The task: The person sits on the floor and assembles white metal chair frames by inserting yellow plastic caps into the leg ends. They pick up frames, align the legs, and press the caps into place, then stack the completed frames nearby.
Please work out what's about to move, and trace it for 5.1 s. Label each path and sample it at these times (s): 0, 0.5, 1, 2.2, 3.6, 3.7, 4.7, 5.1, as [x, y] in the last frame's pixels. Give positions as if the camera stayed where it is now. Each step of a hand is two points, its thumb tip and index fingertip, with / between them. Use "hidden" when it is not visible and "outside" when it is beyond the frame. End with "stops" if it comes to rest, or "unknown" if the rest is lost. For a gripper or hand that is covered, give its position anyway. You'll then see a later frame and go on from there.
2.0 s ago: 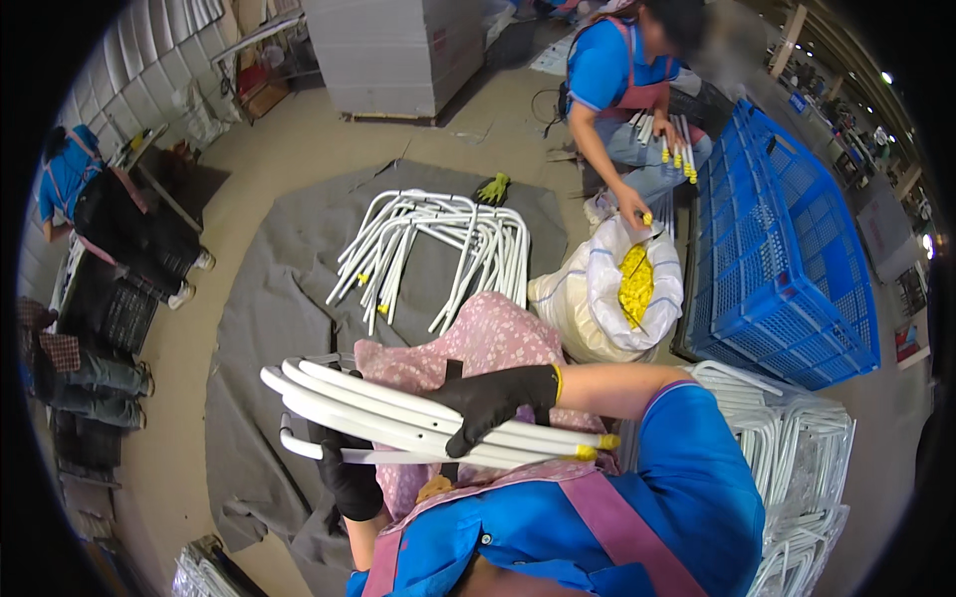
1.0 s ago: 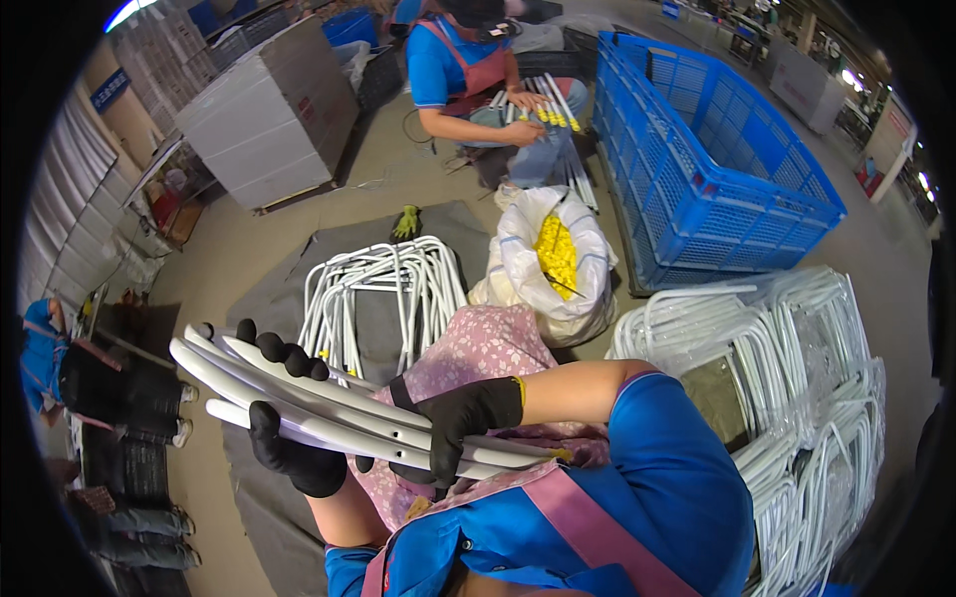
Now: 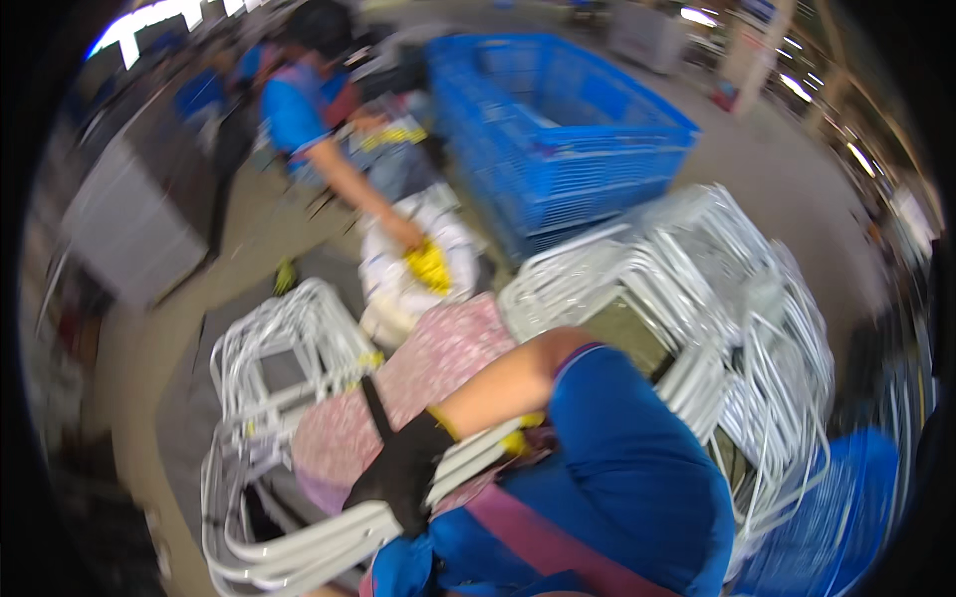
bundle of white U-shaped frames with yellow caps: [321, 540] [368, 563] [300, 543] [519, 92] [578, 53] [575, 59] [576, 98] hidden
left hand: [261, 513]/[239, 504] [350, 569]/[332, 560] [296, 537]/[279, 520] [429, 28]/[462, 27] [400, 376]/[405, 375] [405, 378]/[408, 375] [418, 378]/[425, 376] [407, 385]/[415, 385]
right hand: [417, 530]/[365, 540] [423, 499]/[393, 518] [418, 470]/[361, 487] [587, 174]/[563, 118] [558, 52]/[564, 40] [554, 60]/[561, 47] [572, 95]/[576, 90] [552, 115]/[559, 108]

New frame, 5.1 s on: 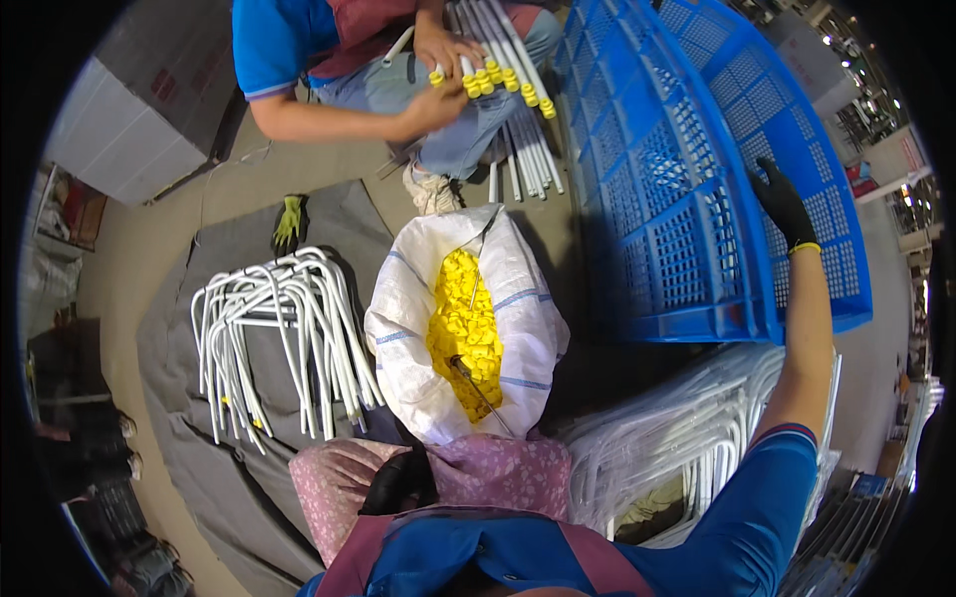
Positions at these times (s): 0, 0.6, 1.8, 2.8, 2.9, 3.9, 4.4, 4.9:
single white U-shaped frame: hidden hidden [287, 319] [287, 319] [287, 319] [285, 319] [117, 429] [166, 464]
left hand: [405, 459]/[414, 460] [416, 462]/[428, 471] [386, 537]/[391, 520] [328, 384]/[316, 376] [329, 381]/[322, 375] [321, 352]/[326, 366] [178, 414]/[199, 428] [346, 493]/[341, 487]
right hand: [751, 175]/[759, 163] [675, 380]/[677, 356] [321, 488]/[318, 467] [321, 465]/[326, 450] [316, 464]/[322, 449] [318, 459]/[310, 435] [295, 465]/[297, 441] [245, 549]/[236, 540]

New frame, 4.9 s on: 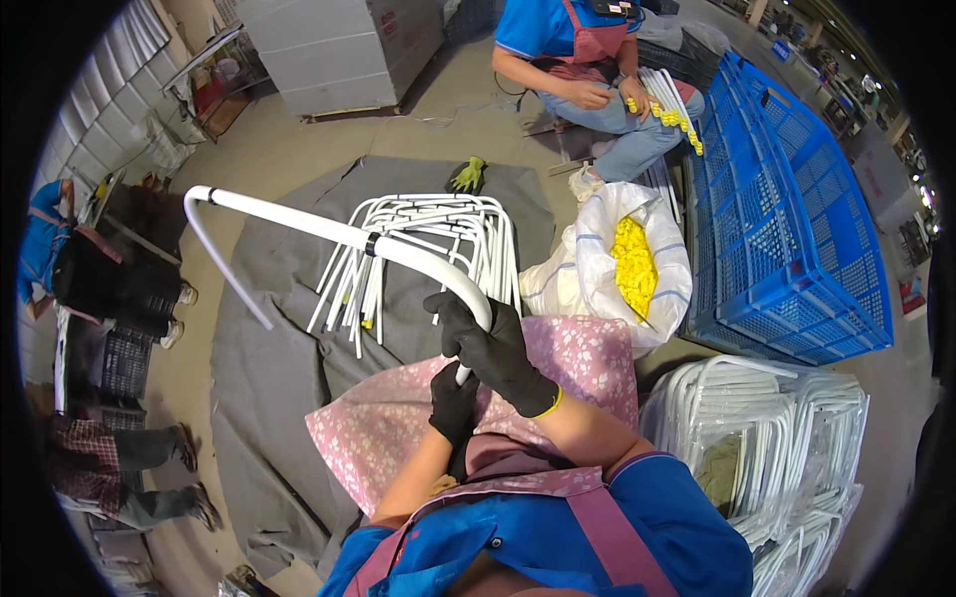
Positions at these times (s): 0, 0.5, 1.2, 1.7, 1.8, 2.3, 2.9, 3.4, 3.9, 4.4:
single white U-shaped frame: [351, 239] [348, 321] [335, 303] [359, 288] [363, 287] [371, 291] [368, 291] [364, 302] [372, 292] [390, 240]
left hand: [480, 374]/[475, 370] [293, 322]/[332, 262] [334, 295]/[357, 295] [337, 292]/[359, 296] [337, 289]/[362, 291] [345, 289]/[364, 286] [350, 275]/[369, 272] [345, 281]/[366, 279] [360, 272]/[377, 272] [405, 230]/[403, 223]
right hand: [437, 315]/[424, 309] [446, 344]/[440, 337] [458, 265]/[471, 252] [491, 295]/[523, 281] [487, 299]/[522, 289] [487, 301]/[517, 299] [474, 270]/[486, 270] [478, 283]/[487, 291] [504, 288]/[514, 289] [499, 252]/[509, 251]

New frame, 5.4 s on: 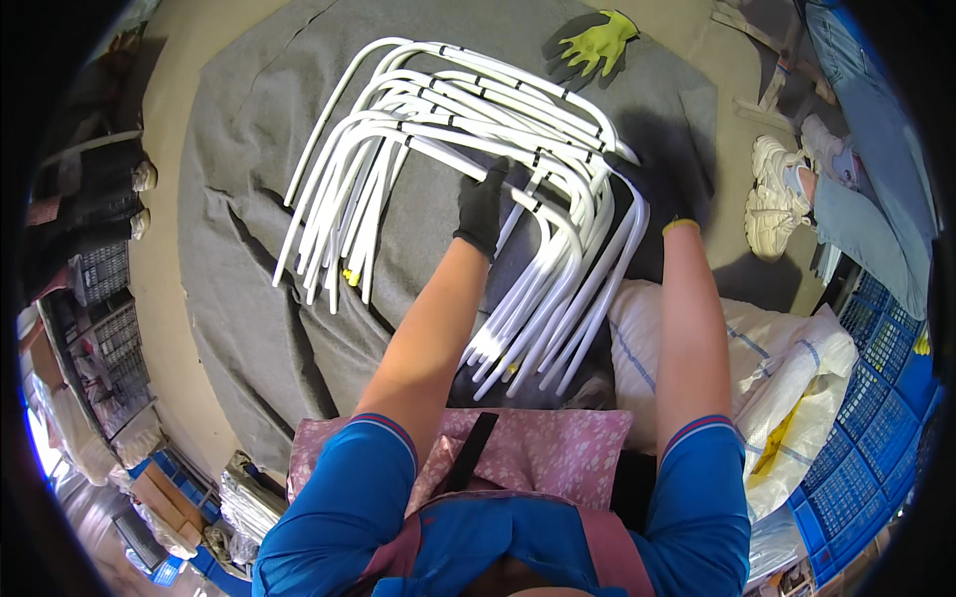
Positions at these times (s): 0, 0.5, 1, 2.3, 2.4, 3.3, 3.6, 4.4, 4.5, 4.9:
bundle of uncapped white U-shaped frames: [478, 149] [487, 145] [509, 151] [231, 578] outside outside outside outside outside outside
left hand: [502, 166]/[494, 166] [517, 135]/[542, 135] [491, 145]/[524, 138] outside/[197, 571] outside outside outside outside outside outside
right hand: [606, 161]/[608, 151] [613, 188]/[609, 155] [593, 145]/[579, 114] outside outside outside unknown

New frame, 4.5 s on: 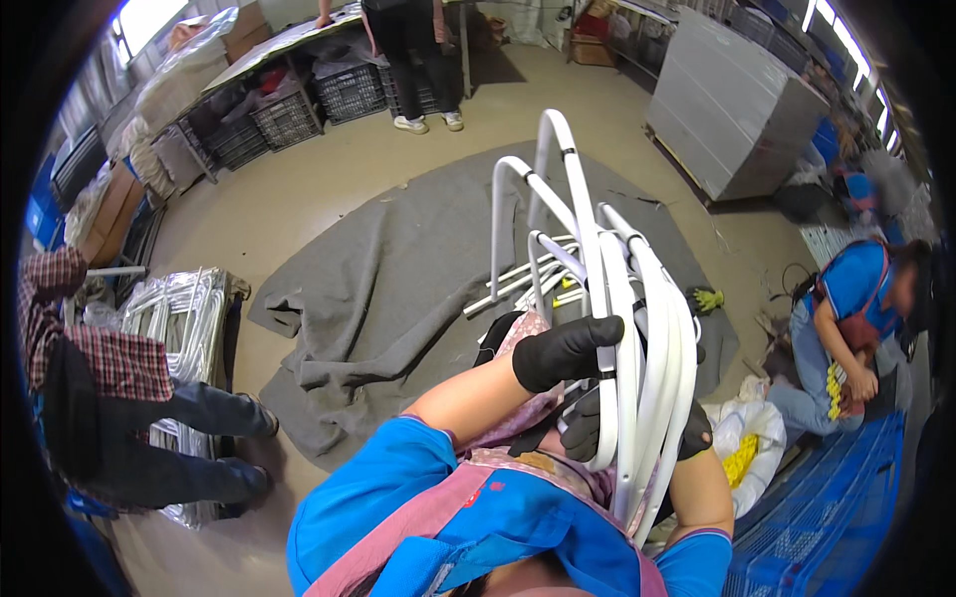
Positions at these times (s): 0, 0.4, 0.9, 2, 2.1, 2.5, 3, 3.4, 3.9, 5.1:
bundle of uncapped white U-shaped frames: [627, 321] [647, 329] [633, 338] [751, 351] [738, 347] [495, 401] [502, 404] [522, 408] [518, 410] [541, 438]
left hand: [613, 323]/[655, 321] [580, 365]/[626, 333] [538, 384]/[541, 362] [435, 287]/[430, 289] [421, 309]/[407, 306] [420, 266]/[485, 285] [449, 344]/[472, 339] [483, 344]/[502, 340] [481, 342]/[492, 338] [488, 328]/[502, 341]
right hand: [637, 348]/[604, 324] [662, 297]/[631, 267] [613, 313]/[597, 266] [735, 397]/[741, 316] [714, 418]/[717, 327] [545, 508]/[492, 467] [534, 446]/[503, 436] [531, 442]/[537, 381] [571, 433]/[566, 405] [603, 437]/[590, 415]

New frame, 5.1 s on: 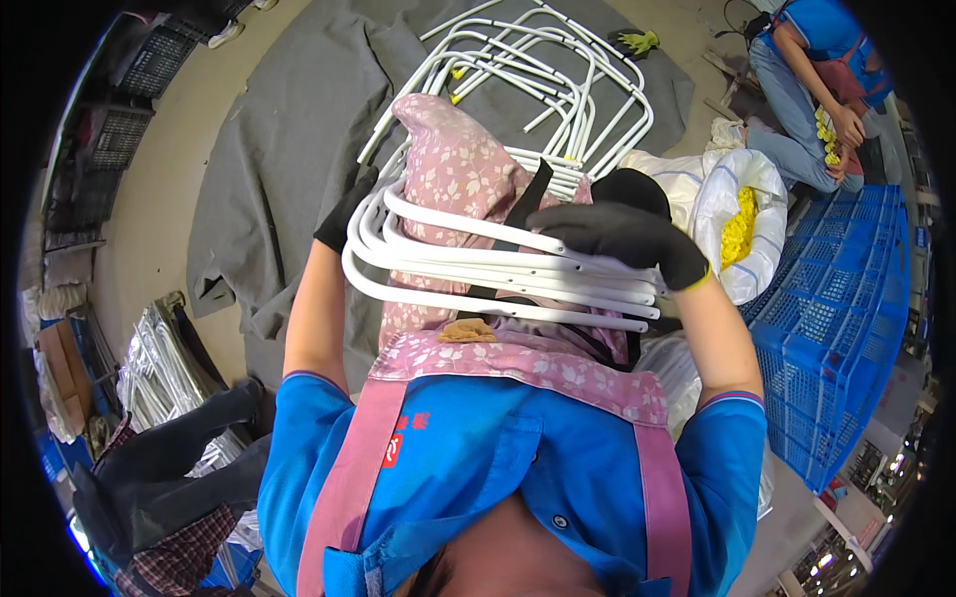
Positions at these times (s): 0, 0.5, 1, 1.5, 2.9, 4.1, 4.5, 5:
bundle of uncapped white U-shaped frames: [493, 269] [490, 270] [501, 264] [514, 259] [490, 253] [488, 262] stops
left hand: [379, 171]/[403, 175] [377, 188]/[393, 177] [366, 202]/[386, 184] [374, 176]/[393, 171] [366, 201]/[391, 199] [382, 176]/[419, 190] [379, 205]/[402, 199] [296, 229]/[308, 200]
right hand: [561, 251]/[534, 226] [549, 197]/[566, 210] [621, 163]/[627, 158] [727, 205]/[747, 196] [527, 217]/[539, 171] [535, 222]/[553, 215] [512, 154]/[537, 134] [497, 210]/[524, 200]

